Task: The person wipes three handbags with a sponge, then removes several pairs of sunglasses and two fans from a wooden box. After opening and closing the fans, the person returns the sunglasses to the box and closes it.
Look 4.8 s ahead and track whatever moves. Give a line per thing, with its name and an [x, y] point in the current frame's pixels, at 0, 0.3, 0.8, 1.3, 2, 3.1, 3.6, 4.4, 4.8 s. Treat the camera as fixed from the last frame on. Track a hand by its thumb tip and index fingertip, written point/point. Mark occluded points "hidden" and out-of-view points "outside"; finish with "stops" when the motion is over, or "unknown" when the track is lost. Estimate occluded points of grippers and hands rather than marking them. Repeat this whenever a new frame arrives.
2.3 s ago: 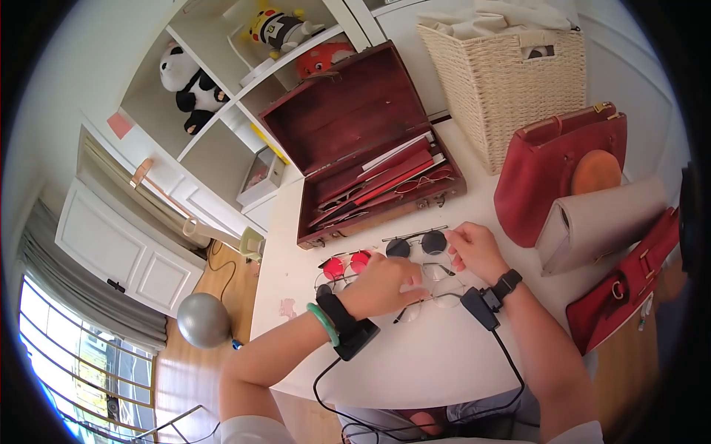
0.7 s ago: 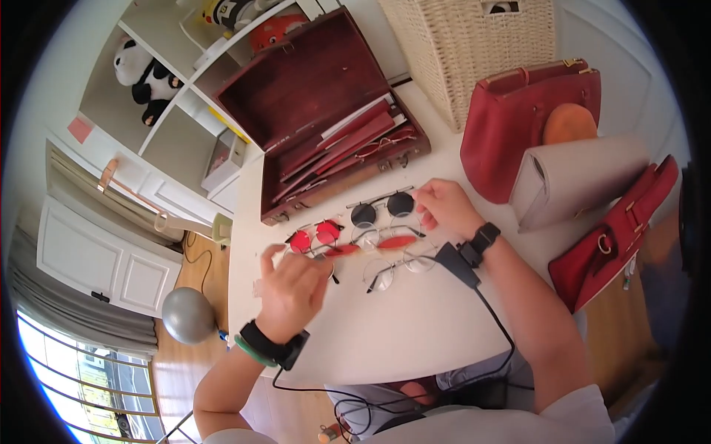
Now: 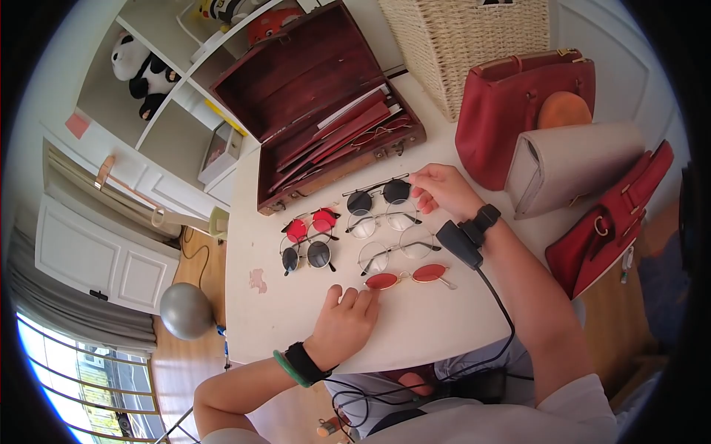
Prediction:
red oval sunglasses with gold frame: [407, 276] [400, 282] [392, 275] stops
small red oval sunglasses: [379, 133] [379, 133] [379, 133] [379, 133] [386, 126] [309, 280] stops
left hand: [371, 309]/[373, 293] [363, 314]/[368, 301] [370, 316]/[369, 310] [338, 158]/[335, 153] [376, 135]/[372, 131] [307, 283]/[306, 280] [283, 216]/[287, 210] [301, 168]/[302, 171] [283, 154]/[285, 150]

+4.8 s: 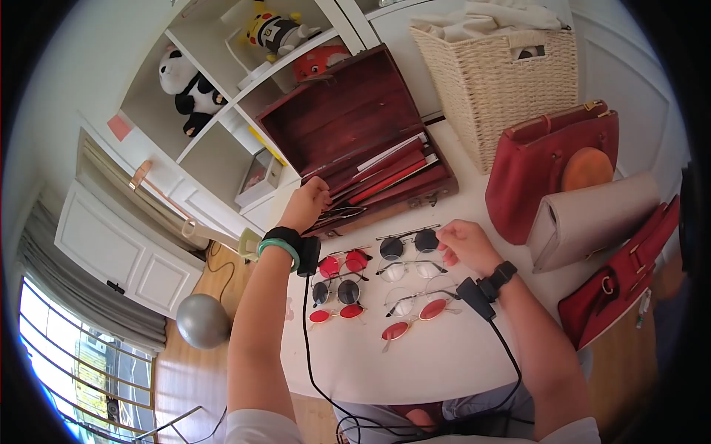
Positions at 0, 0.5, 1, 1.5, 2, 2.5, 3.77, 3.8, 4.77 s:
round dark sunglasses: [339, 212] [333, 214] [321, 207] [313, 266] [338, 334] stops
left hand: [324, 194]/[326, 190] [324, 221]/[325, 212] [317, 214]/[318, 203] [312, 276]/[316, 274] [335, 331]/[339, 317] [364, 206]/[352, 208] [356, 199]/[348, 188] [352, 201]/[344, 190] [342, 209]/[335, 209]

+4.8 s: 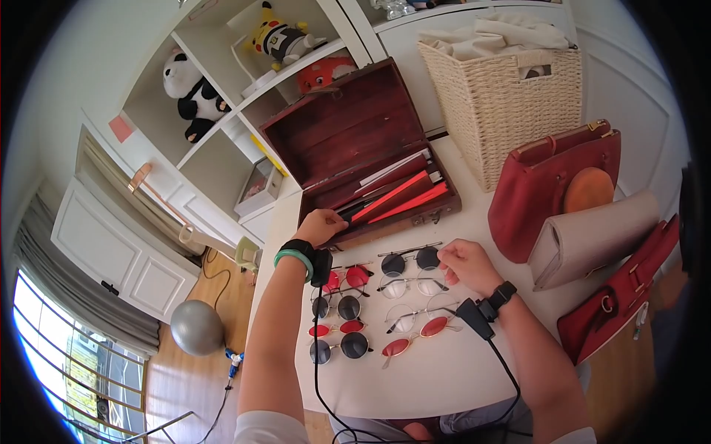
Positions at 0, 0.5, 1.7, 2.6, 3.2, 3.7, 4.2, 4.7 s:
red folding fan with gold CHINA lettering: [383, 201] [386, 200] [315, 229] [274, 238] [324, 189] [346, 165] stops
left hand: [345, 223]/[337, 223] [355, 224]/[350, 212] [367, 282]/[371, 266] [312, 279]/[315, 264] [316, 273]/[326, 264] [317, 270]/[330, 266] [309, 270]/[322, 263] [310, 270]/[325, 263]

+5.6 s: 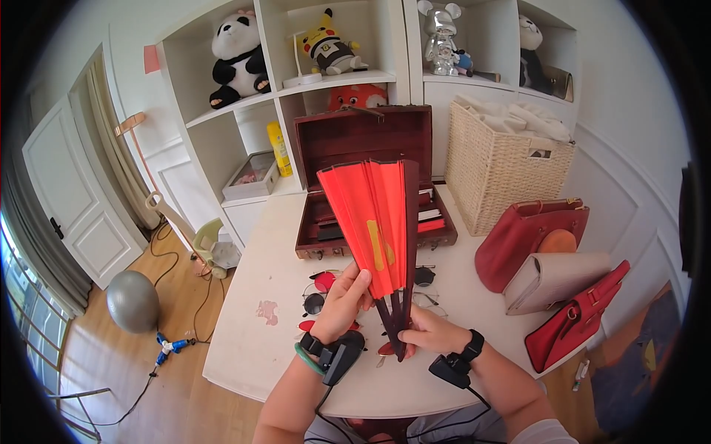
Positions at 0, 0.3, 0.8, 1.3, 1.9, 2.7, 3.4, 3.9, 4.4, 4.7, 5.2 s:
red folding fan with gold CHINA lettering: [380, 235] [401, 247] [402, 258] [402, 268] [417, 277] [425, 289] [376, 189] [317, 212] [367, 206] stops
plain red folding fan: [423, 216] [423, 216] [423, 216] [423, 216] [423, 216] [423, 216] [423, 216] [423, 216] [423, 216] [423, 216] [459, 213]
left hand: [357, 266]/[380, 264] [373, 271]/[389, 270] [384, 279]/[396, 278] [387, 279]/[401, 281] [399, 290]/[410, 288] [423, 310]/[430, 308] [300, 268]/[292, 271] [290, 251]/[275, 255] [303, 226]/[298, 218] [376, 232]/[368, 228] [381, 236]/[373, 232]
right hand: [402, 336]/[387, 311] [418, 291]/[414, 270] [419, 293]/[403, 284] [409, 302]/[398, 303] [422, 289]/[409, 285] [426, 285]/[425, 273] [464, 259]/[454, 245] [454, 263]/[440, 258] [451, 266]/[437, 263] stops

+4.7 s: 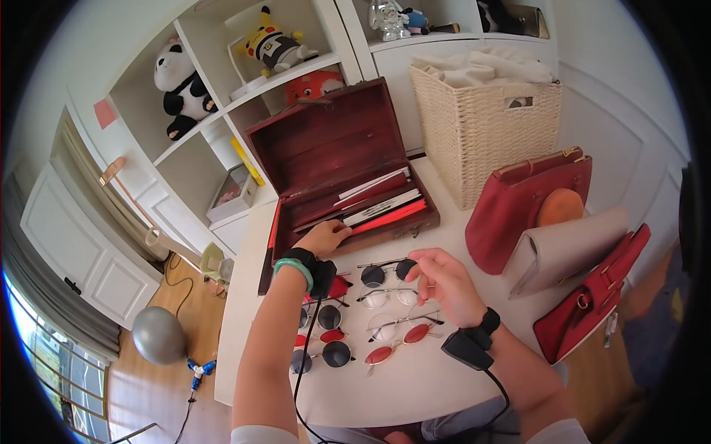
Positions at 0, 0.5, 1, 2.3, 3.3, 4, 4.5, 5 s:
plain red folding fan: [380, 220] [380, 220] [341, 162] [370, 159] [363, 218] [350, 234] [349, 243] [373, 251]
left hand: [349, 230]/[342, 226] [357, 232]/[351, 228] [328, 187]/[327, 181] [293, 267]/[297, 260] [334, 275]/[357, 263] [336, 276]/[365, 264] [345, 279]/[349, 258] [356, 279]/[375, 276]
right hand: [425, 261]/[411, 259] [423, 264]/[408, 263] [419, 266]/[405, 264] [453, 248]/[445, 247] [389, 317]/[390, 310] [385, 325]/[383, 318] [381, 325]/[378, 320] [385, 317]/[390, 314]

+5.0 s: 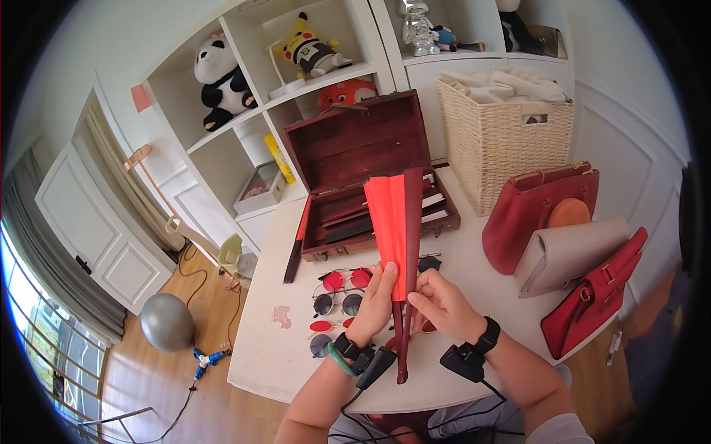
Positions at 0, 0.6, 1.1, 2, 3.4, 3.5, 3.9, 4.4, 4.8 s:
plain red folding fan: [398, 246] [414, 246] [425, 251] [416, 233] [277, 210] [278, 217] [300, 223] [328, 205] [328, 205]
left hand: [387, 263]/[403, 264] [407, 277]/[419, 276] [435, 308]/[424, 262] [377, 297]/[376, 271] [265, 247]/[256, 247] [268, 247]/[259, 249] [291, 249]/[284, 242] [330, 220]/[327, 215] [373, 231]/[371, 232]
right hand: [412, 298]/[416, 296] [411, 297]/[413, 297] [414, 292]/[411, 275] [454, 246]/[442, 235] [436, 262]/[428, 250] [434, 264]/[427, 251] [434, 264]/[428, 250] [432, 266]/[427, 252] [438, 261]/[432, 249]

